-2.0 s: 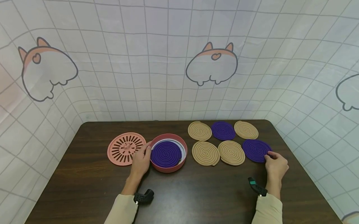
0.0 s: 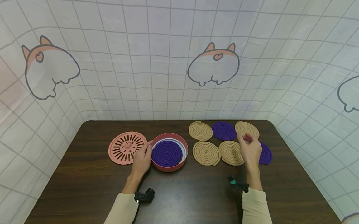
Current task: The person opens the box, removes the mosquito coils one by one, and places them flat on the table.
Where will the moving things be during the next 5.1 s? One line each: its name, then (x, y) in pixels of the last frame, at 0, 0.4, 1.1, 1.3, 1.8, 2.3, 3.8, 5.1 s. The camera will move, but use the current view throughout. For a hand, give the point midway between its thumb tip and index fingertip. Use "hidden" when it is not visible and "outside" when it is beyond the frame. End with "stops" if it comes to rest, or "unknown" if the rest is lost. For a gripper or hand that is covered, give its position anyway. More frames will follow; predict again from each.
right hand: (239, 132) (232, 131) (216, 129) (211, 129) (197, 131) (184, 134) (171, 144) (173, 145)

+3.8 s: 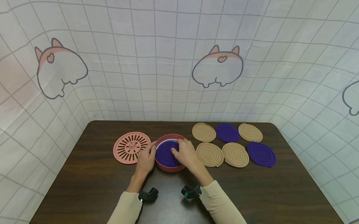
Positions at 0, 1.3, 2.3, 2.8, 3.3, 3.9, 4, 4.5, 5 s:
purple mosquito coil: (170, 154) (170, 153) (173, 150) (177, 149) (184, 153) (192, 156) (194, 157) (202, 162) (208, 171)
right hand: (174, 144) (176, 146) (181, 142) (186, 143) (193, 146) (200, 150) (202, 151) (209, 156) (215, 164)

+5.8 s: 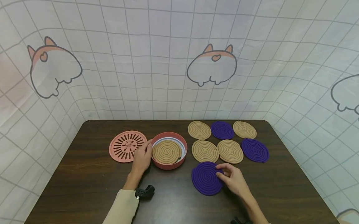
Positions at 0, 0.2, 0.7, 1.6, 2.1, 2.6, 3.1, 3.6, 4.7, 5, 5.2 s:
right hand: (214, 168) (216, 167) (217, 169) (216, 162) (209, 153) (197, 146) (187, 142) (180, 140) (172, 140) (171, 142) (170, 144)

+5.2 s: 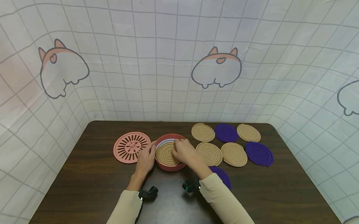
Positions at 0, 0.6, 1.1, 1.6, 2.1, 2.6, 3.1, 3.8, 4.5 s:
tan mosquito coil: (169, 154) (169, 153) (170, 153) (170, 153) (170, 153) (170, 153) (170, 152) (175, 148) (183, 147)
right hand: (174, 145) (174, 143) (176, 142) (175, 145) (175, 147) (174, 146) (175, 144) (181, 141) (190, 141)

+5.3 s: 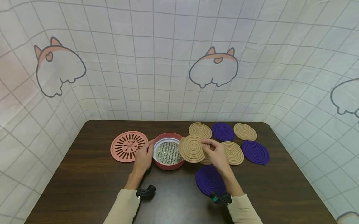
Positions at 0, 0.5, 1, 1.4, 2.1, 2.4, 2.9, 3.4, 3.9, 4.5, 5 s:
tan mosquito coil: (193, 149) (202, 151) (210, 154) (217, 157) (229, 164) (235, 168) (240, 172) (242, 178) stops
right hand: (200, 142) (208, 146) (216, 149) (223, 152) (235, 159) (241, 162) (246, 167) (247, 172) (248, 173) (247, 173) (244, 164)

